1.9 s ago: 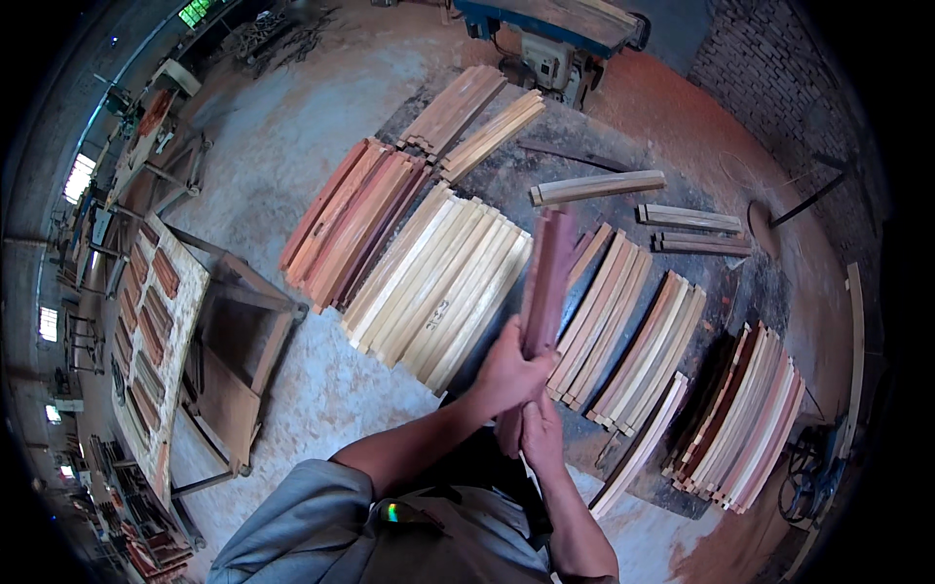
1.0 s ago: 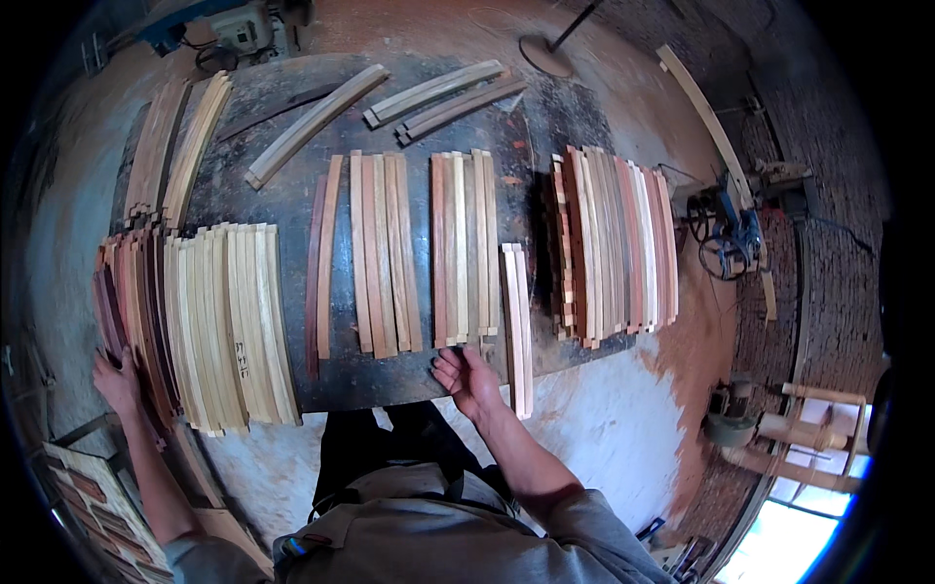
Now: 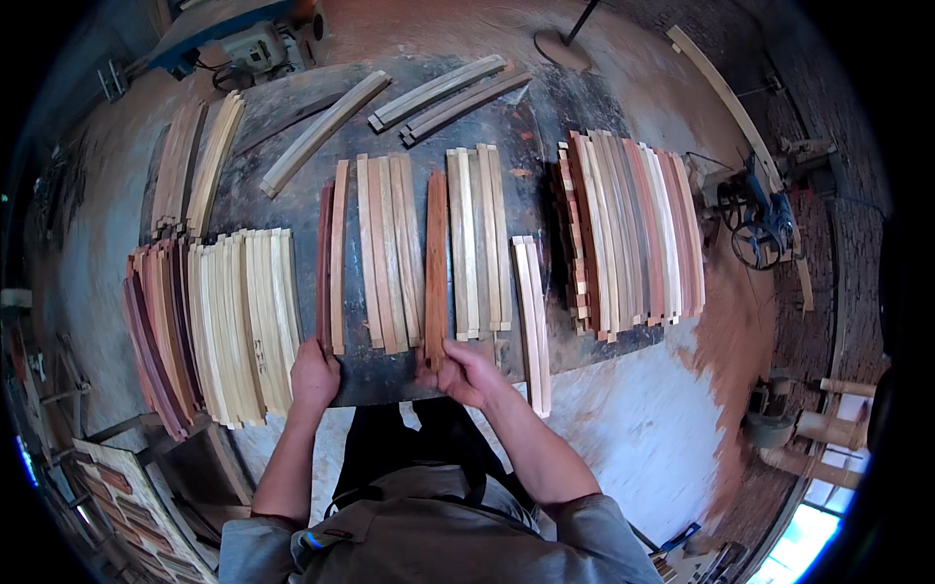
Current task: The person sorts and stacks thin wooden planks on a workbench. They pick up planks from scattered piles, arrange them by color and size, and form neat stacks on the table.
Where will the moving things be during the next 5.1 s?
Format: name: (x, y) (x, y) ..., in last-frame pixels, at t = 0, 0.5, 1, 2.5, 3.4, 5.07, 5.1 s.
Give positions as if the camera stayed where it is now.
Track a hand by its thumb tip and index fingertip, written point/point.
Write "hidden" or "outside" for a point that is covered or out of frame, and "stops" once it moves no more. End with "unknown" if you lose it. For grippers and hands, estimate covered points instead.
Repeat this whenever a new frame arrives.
dark maroon plank: (323, 274) (337, 280) (381, 294) (377, 300) (201, 304) hidden hidden
reddish-brown plank: (435, 270) (436, 269) (404, 291) (388, 297) (208, 300) hidden hidden
left hand: (326, 357)/(317, 344) (345, 375)/(342, 348) (390, 381)/(378, 346) (382, 407)/(376, 370) (210, 335)/(195, 330) (438, 359)/(444, 366) (444, 356)/(451, 362)
right hand: (445, 334)/(423, 338) (430, 340)/(423, 337) (408, 375)/(404, 352) (382, 354)/(380, 358) (381, 367)/(382, 340) (497, 337)/(492, 340) (498, 337)/(492, 339)

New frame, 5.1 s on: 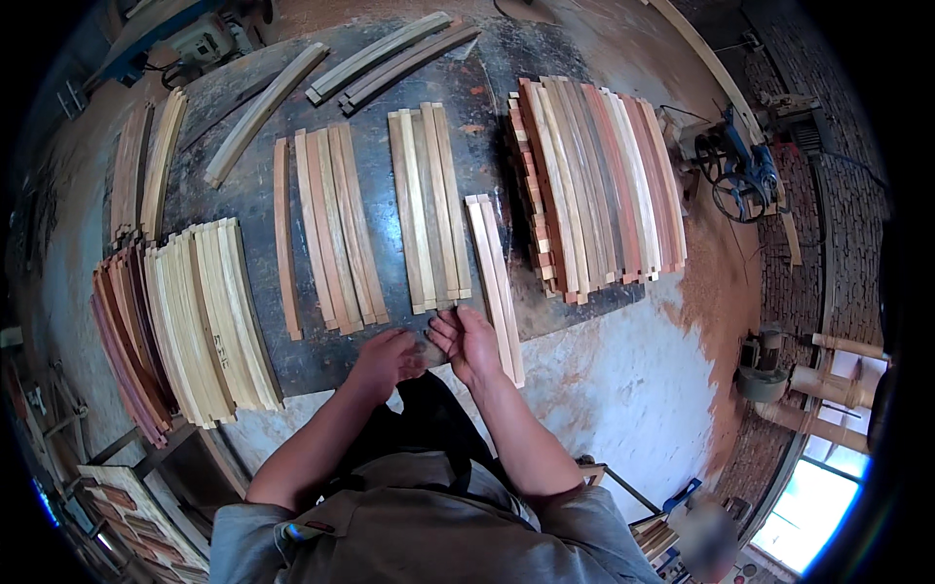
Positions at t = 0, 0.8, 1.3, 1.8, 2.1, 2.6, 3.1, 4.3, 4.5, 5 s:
pale yellow plank bundle: (424, 207) (432, 203) (431, 204) (407, 252) (353, 250) (249, 292) (217, 322) stops
pale yellow plank: (403, 212) (387, 209) (380, 206) (380, 206) (380, 206) (367, 207) (379, 219) (388, 275) (402, 266) (429, 285)
pale yellow plank: (454, 199) (454, 199) (454, 199) (454, 199) (454, 199) (454, 199) (454, 199) (450, 218) (449, 261) (442, 281)
left hand: (405, 331)/(413, 337) (417, 284)/(442, 296) (429, 260)/(425, 255) (415, 320)/(409, 317) (372, 339)/(364, 327) (278, 373)/(253, 366) (242, 387)/(212, 385) (392, 336)/(393, 332) (396, 331)/(400, 319) (426, 349)/(429, 335)
right hand: (461, 306)/(455, 309) (474, 273)/(460, 281) (448, 266)/(435, 272) (410, 360)/(416, 330) (420, 319)/(425, 291) (401, 301)/(417, 269) (407, 298)/(403, 278) (454, 293)/(451, 284) (445, 336)/(435, 325) (426, 380)/(436, 352)

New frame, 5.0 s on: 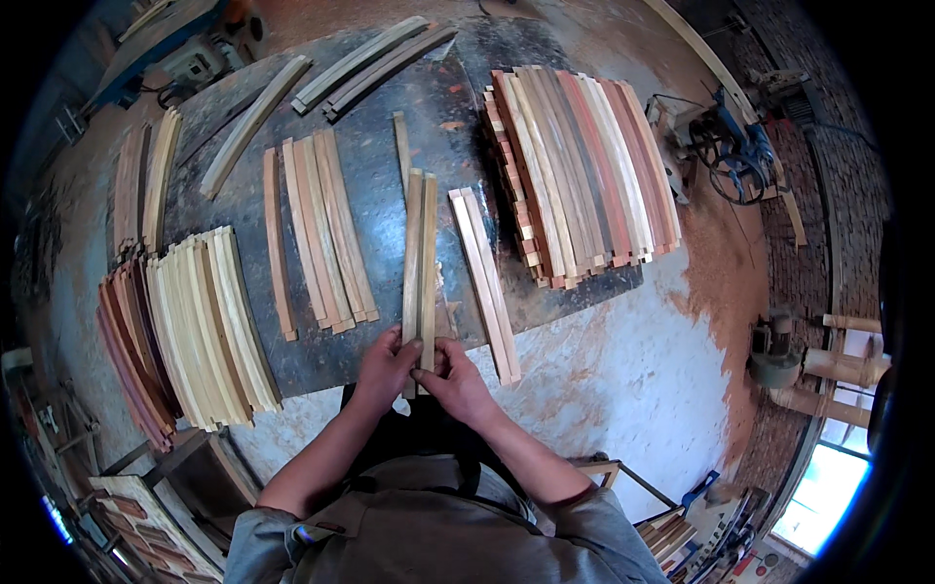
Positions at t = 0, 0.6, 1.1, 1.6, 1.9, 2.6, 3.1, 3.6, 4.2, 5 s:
pale yellow plank: (412, 277) (376, 292) (223, 327) stops
pale yellow plank: (428, 274) (399, 288) (239, 321) stops
olive-brown plank: (403, 168) (403, 168) (403, 168) (403, 168) (403, 168) (403, 168) (372, 222) (374, 230) (379, 237) (405, 265)
olive-tan plank: hidden hidden hidden (331, 231) (331, 231) (331, 231) (331, 231) (328, 231) (333, 264) (395, 267)
pinkish-white plank pair: (485, 285) (485, 285) (485, 285) (487, 279) (486, 272) (460, 239) (466, 248) stops
left hand: (417, 344)/(421, 331) (402, 384)/(388, 348) (264, 382)/(239, 375) (263, 371)/(237, 358) (303, 339)/(285, 318) (332, 341)/(322, 323) (376, 333)/(379, 331) (347, 325)/(358, 331) (356, 347)/(366, 351) (411, 373)/(413, 381)
right hand: (419, 375)/(428, 347) (403, 301)/(381, 303) (413, 307)/(415, 295) (490, 338)/(523, 303) (485, 339)/(510, 313) (432, 292)/(456, 256) (409, 300)/(416, 281) (401, 299)/(396, 296) (399, 294)/(394, 287) (417, 341)/(409, 325)

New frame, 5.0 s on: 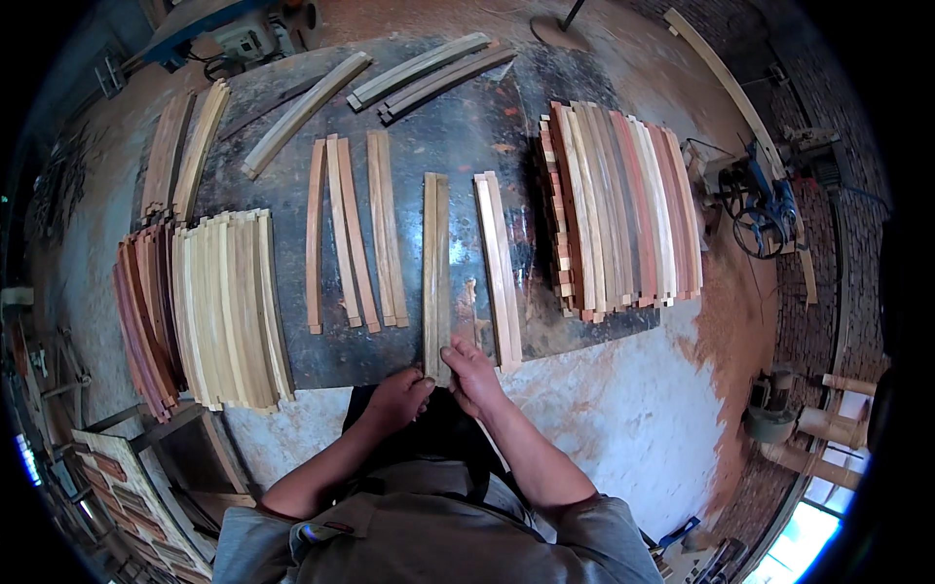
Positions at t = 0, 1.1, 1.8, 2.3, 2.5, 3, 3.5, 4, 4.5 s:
olive-brown plank: (443, 277) (291, 298) (294, 275) (296, 276) (291, 300) stops
olive-tan plank: (431, 277) (278, 299) (281, 281) (285, 279) (280, 301) stops
golden-tan plank bundle: (199, 149) (199, 149) (199, 149) (199, 149) (199, 149) (199, 138) (198, 139) (386, 261) (444, 278)
left hand: (431, 383)/(431, 391) (305, 340)/(278, 323) (306, 328)/(288, 310) (303, 326)/(287, 305) (252, 265)/(230, 244) (198, 197)/(184, 189) (188, 183)/(181, 174) (363, 335)/(358, 302) (438, 357)/(416, 319)
right hand: (441, 352)/(435, 336) (429, 374)/(436, 348) (450, 364)/(453, 349) (449, 349)/(454, 333) (452, 343)/(459, 329) (452, 347)/(461, 338) (442, 342)/(453, 332) (494, 336)/(514, 323) (501, 346)/(521, 337)

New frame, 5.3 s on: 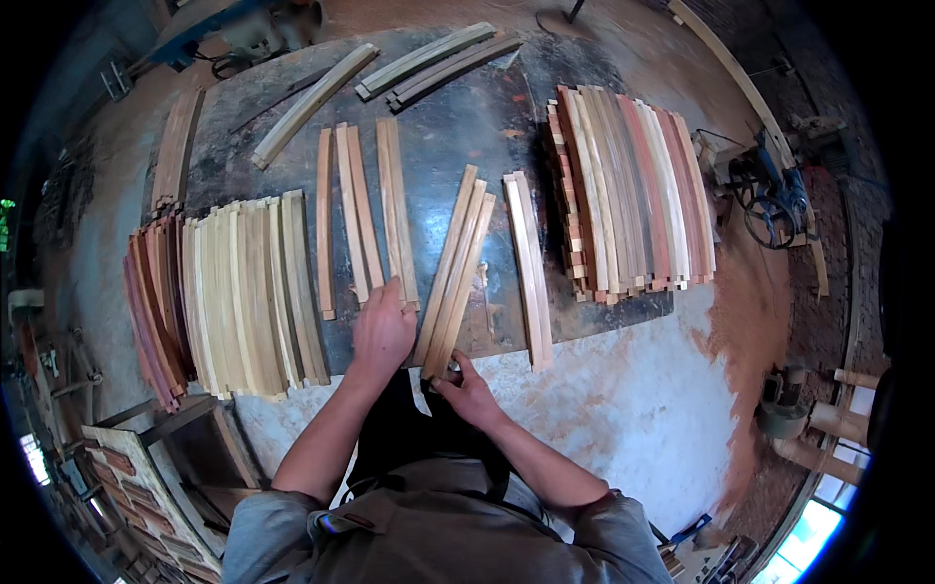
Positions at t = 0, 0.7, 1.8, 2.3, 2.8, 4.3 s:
pinkish-tan plank: (364, 216) (364, 216) (364, 215) (378, 255) (380, 260) (428, 281)
tan plank: (392, 213) (392, 213) (388, 206) (391, 260) (397, 276) (441, 276)
brownish-tan plank: (403, 213) (403, 213) (401, 205) (402, 262) (427, 280) (500, 274)
left hand: (407, 314)/(392, 288) (441, 366)/(437, 355) (419, 285)/(378, 249) (409, 340)/(386, 308) (420, 356)/(411, 332) (334, 288)/(318, 274)
right hand: (437, 381)/(454, 350) (467, 360)/(478, 326) (472, 356)/(487, 330) (455, 343)/(462, 320) (429, 332)/(419, 333) (497, 344)/(499, 345)

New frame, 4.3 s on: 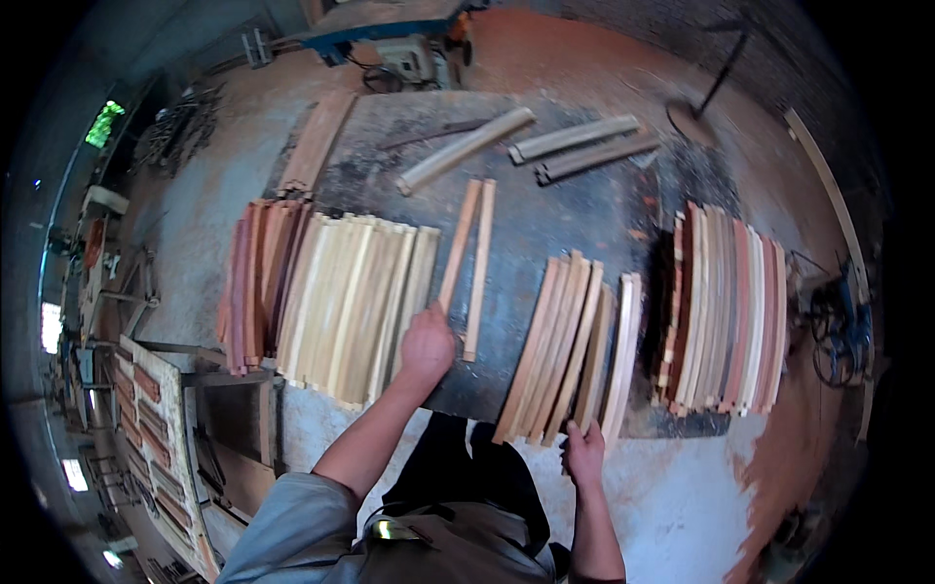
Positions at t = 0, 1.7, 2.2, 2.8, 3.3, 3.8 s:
pinkish-white plank pair: (624, 358) (624, 358) (624, 358) (618, 348) (592, 350) (521, 335)
salmon-orange plank: (457, 255) (508, 346) (510, 341) (512, 333) stops
light peach plank: (479, 269) (520, 348) (522, 342) (524, 334) stops
brownish-tan plank: (595, 362) (588, 358) (532, 297) (478, 306) (493, 318) (502, 328)
left hand: (445, 328)/(434, 310) (494, 415)/(482, 392) (527, 372)/(525, 359) (464, 355)/(464, 338) (479, 367)/(472, 346) (496, 376)/(486, 357)
right hand: (570, 423)/(571, 424) (567, 413)/(562, 411) (511, 401)/(531, 369) (593, 393)/(615, 385) (584, 379)/(570, 377) (524, 368)/(514, 363)

